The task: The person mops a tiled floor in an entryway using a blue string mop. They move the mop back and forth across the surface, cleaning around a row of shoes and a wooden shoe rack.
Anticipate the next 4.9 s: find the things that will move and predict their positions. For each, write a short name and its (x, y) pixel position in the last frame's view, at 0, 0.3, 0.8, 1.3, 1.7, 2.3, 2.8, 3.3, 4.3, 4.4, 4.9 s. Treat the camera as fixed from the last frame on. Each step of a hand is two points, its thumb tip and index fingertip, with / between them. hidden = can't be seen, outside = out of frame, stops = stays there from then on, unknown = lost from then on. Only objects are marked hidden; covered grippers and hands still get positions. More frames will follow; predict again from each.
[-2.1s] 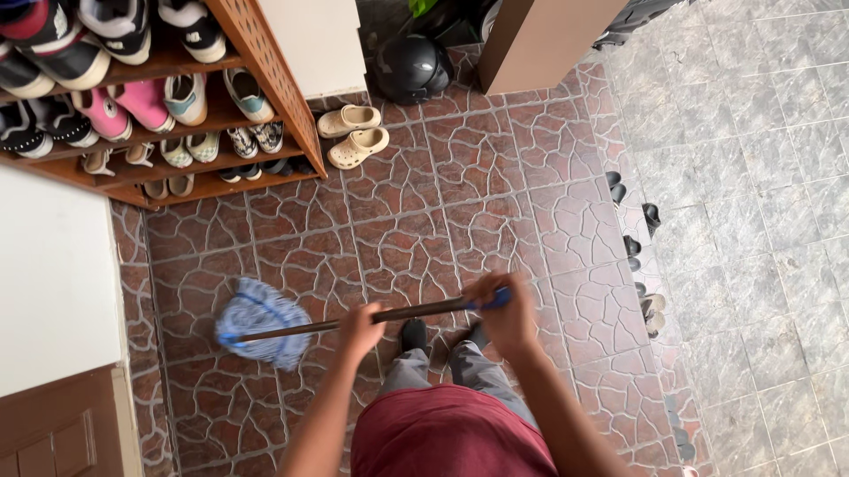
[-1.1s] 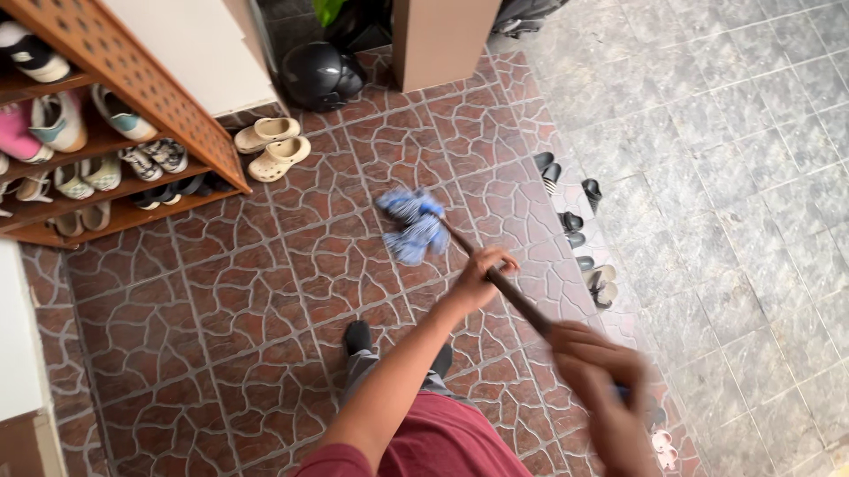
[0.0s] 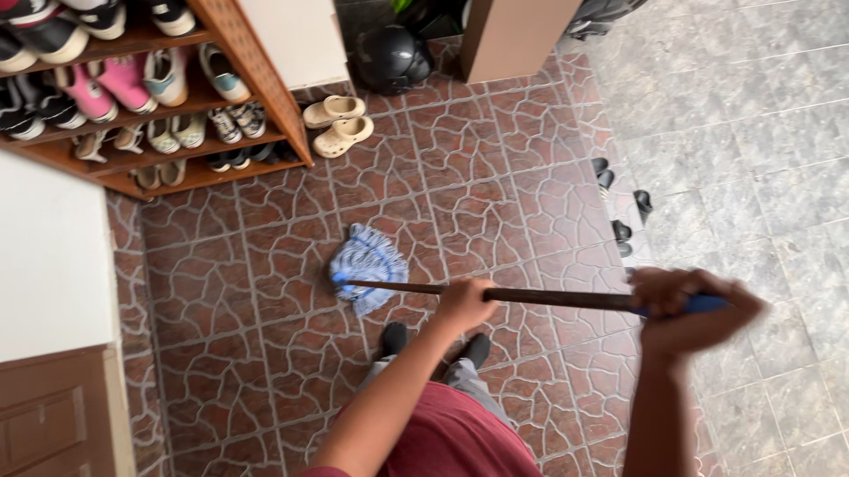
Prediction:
blue string mop: (430, 289) (346, 304) (376, 293) (548, 258) (589, 246) (504, 277) (336, 282) (393, 263) (603, 230) (589, 236) (432, 254)
left hand: (497, 295)/(488, 299) (409, 297)/(401, 300) (431, 282)/(433, 286) (581, 278)/(580, 280) (630, 290)/(609, 291) (568, 298)/(560, 297) (392, 289)/(384, 291) (442, 268)/(444, 270) (643, 271)/(624, 276) (635, 275)/(616, 279) (494, 271)/(483, 273)
right hand: (748, 287)/(676, 306) (557, 260)/(530, 282) (583, 276)/(586, 317) (693, 353)/(685, 381) (739, 389)/(728, 395) outside/(806, 370) (521, 272)/(503, 287) (570, 295)/(571, 294) outside/(817, 387) outside/(848, 388) (713, 245)/(671, 277)

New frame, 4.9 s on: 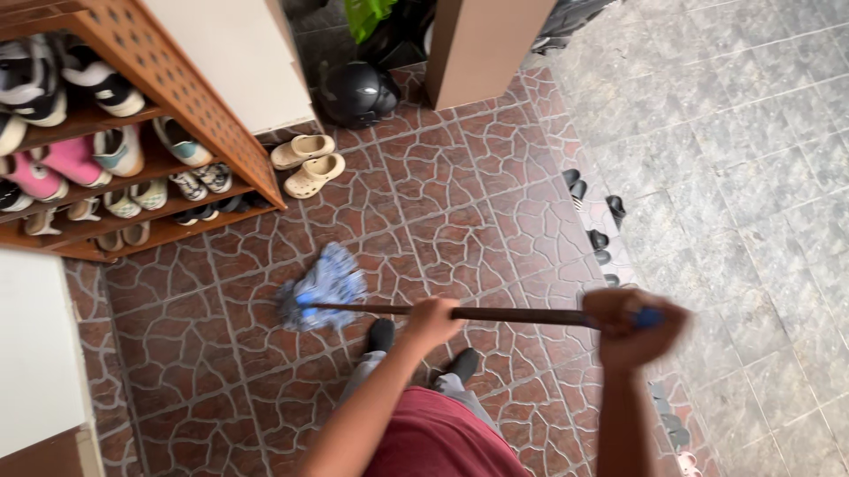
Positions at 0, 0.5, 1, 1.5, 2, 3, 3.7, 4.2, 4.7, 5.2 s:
blue string mop: (398, 310) (262, 323) (385, 258) (464, 199) (447, 244) (345, 293) (561, 251) (499, 269) (337, 295) (319, 278)
left hand: (466, 314)/(456, 317) (326, 315)/(325, 316) (452, 273)/(456, 274) (495, 243)/(479, 244) (513, 280)/(492, 280) (402, 288)/(404, 292) (579, 293)/(565, 289) (555, 298)/(540, 299) (402, 289)/(393, 298) (398, 266)/(392, 279)
right hand: (672, 295)/(635, 328) (416, 296)/(419, 323) (592, 319)/(602, 370) (454, 333)/(467, 350) (749, 361)/(687, 389) (524, 327)/(525, 336) (618, 433)/(650, 422) (793, 392)/(776, 396) (538, 268)/(530, 301) (508, 301)/(516, 322)

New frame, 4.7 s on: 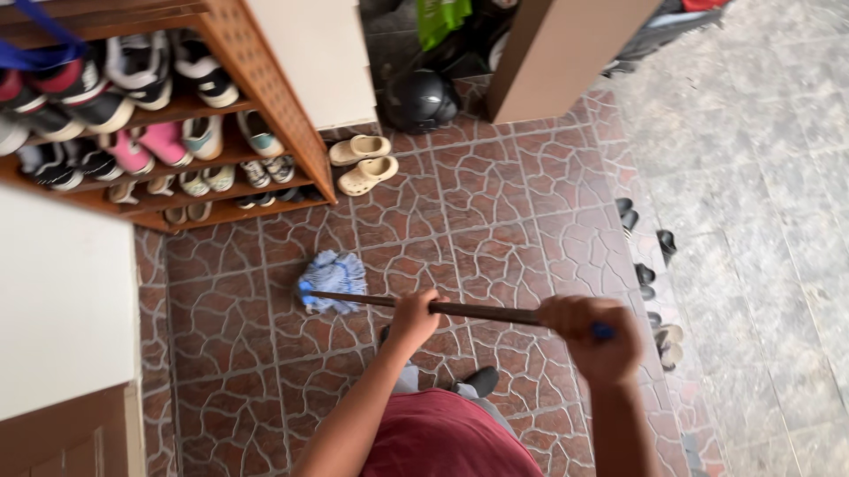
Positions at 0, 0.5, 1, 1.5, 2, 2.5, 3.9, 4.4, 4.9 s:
blue string mop: (385, 301) (375, 284) (344, 298) (401, 286) (531, 272) (477, 297) (504, 273) (429, 301) (409, 307)
left hand: (443, 300)/(433, 308) (446, 278)/(438, 291) (415, 288)/(405, 301) (471, 290)/(464, 302) (561, 302)/(559, 304) (542, 313)/(542, 314) (547, 306)/(541, 307) (506, 309)/(494, 314) (478, 304)/(466, 315)
right hand: (610, 307)/(593, 339) (590, 343)/(591, 364) (534, 350)/(539, 365) (615, 395)/(624, 409) (618, 459)/(647, 447) (812, 428)/(763, 429) (625, 449)/(602, 425) (759, 376)/(677, 395) (656, 388)/(636, 393)

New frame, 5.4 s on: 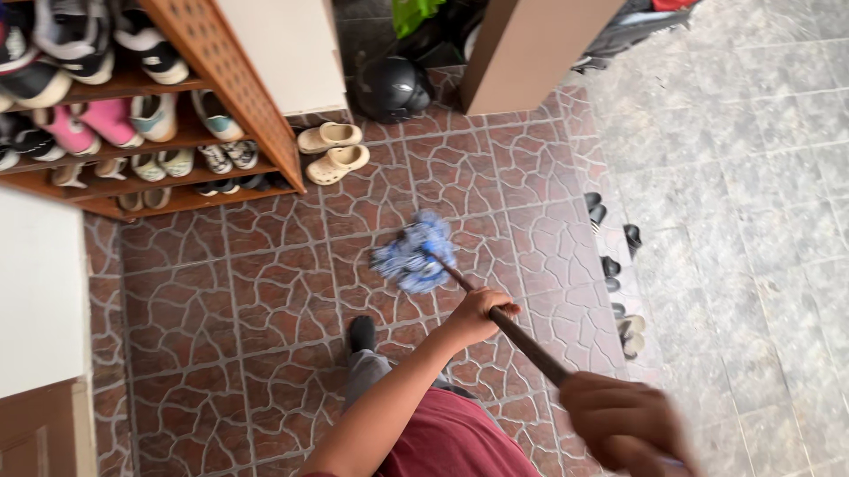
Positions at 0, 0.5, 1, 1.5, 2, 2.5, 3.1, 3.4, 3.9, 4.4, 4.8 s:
blue string mop: (463, 282) (514, 281) (392, 315) (222, 310) (314, 302) (498, 276) (473, 297) (375, 311) (232, 332) (379, 314) (463, 286)
left hand: (513, 311)/(509, 313) (560, 315)/(560, 313) (458, 327)/(457, 326) (300, 298)/(293, 309) (384, 301)/(387, 305) (514, 305)/(503, 301) (517, 329)/(511, 325) (453, 334)/(442, 331) (304, 321)/(303, 322) (444, 319)/(446, 322) (498, 315)/(477, 316)
right hand: (609, 446)/(613, 447) (689, 412)/(661, 426) (647, 356)/(611, 372) (341, 345)/(338, 352) (464, 391)/(471, 406) (521, 454)/(532, 450) (722, 457)/(706, 433) (638, 405)/(613, 381) (362, 369)/(369, 402) (527, 470)/outside (483, 469)/(477, 470)

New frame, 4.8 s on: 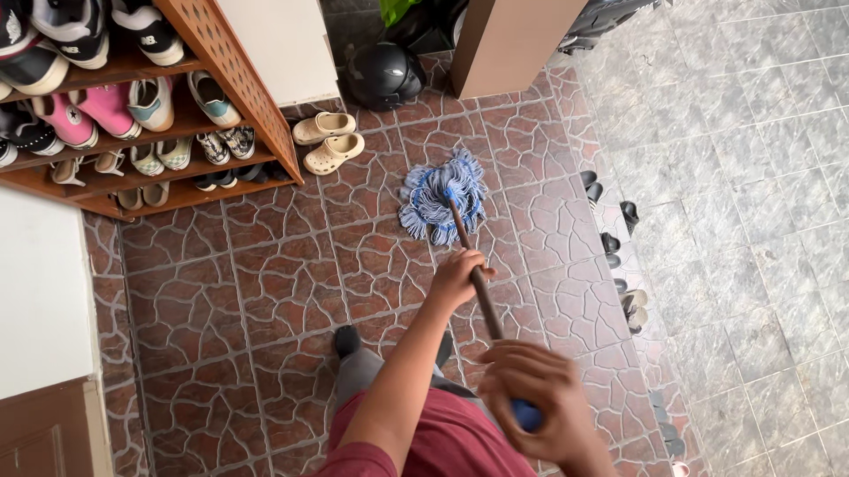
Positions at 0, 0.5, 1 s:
blue string mop: (463, 238) (418, 244) (275, 249)
left hand: (498, 275)/(479, 277) (480, 279)/(474, 277) (354, 263)/(348, 264)
right hand: (493, 388)/(488, 390) (631, 326)/(590, 325) (467, 251)/(439, 265)

